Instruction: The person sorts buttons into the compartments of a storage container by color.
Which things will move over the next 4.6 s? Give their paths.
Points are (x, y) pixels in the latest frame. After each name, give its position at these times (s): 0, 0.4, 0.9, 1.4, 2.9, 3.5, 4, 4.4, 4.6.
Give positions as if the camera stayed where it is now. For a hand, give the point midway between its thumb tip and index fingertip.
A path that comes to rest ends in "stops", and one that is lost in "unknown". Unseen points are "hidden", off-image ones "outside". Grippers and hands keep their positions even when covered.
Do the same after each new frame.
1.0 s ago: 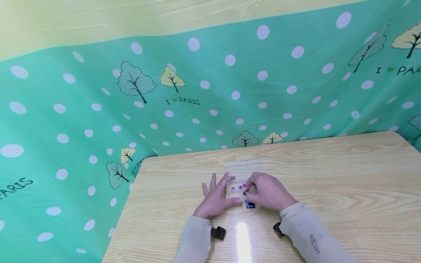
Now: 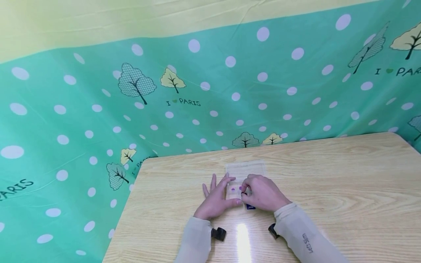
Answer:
right hand: (241, 196) (240, 197) (240, 197) (239, 197) (258, 189) (267, 191) (276, 193) (283, 196) (284, 198)

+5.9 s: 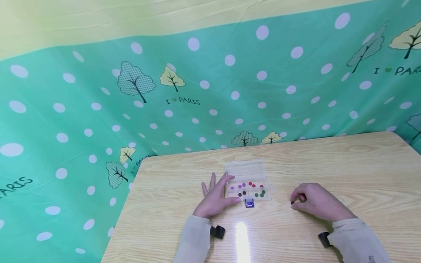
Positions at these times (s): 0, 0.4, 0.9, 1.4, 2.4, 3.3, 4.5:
black button: (293, 202) (292, 203) (293, 203) (293, 202) (289, 199) (279, 192) (263, 188)
right hand: (291, 207) (292, 208) (292, 208) (292, 208) (288, 204) (279, 195) (261, 192)

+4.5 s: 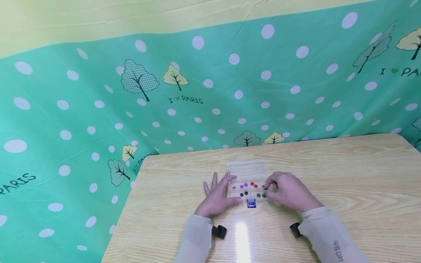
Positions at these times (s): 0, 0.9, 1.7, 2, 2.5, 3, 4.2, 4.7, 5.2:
black button: (265, 188) (254, 191) (246, 191) (244, 192) (241, 192) (237, 192) (234, 193) stops
right hand: (263, 193) (253, 194) (245, 195) (242, 195) (238, 195) (236, 195) (232, 197) (232, 196) (232, 192)

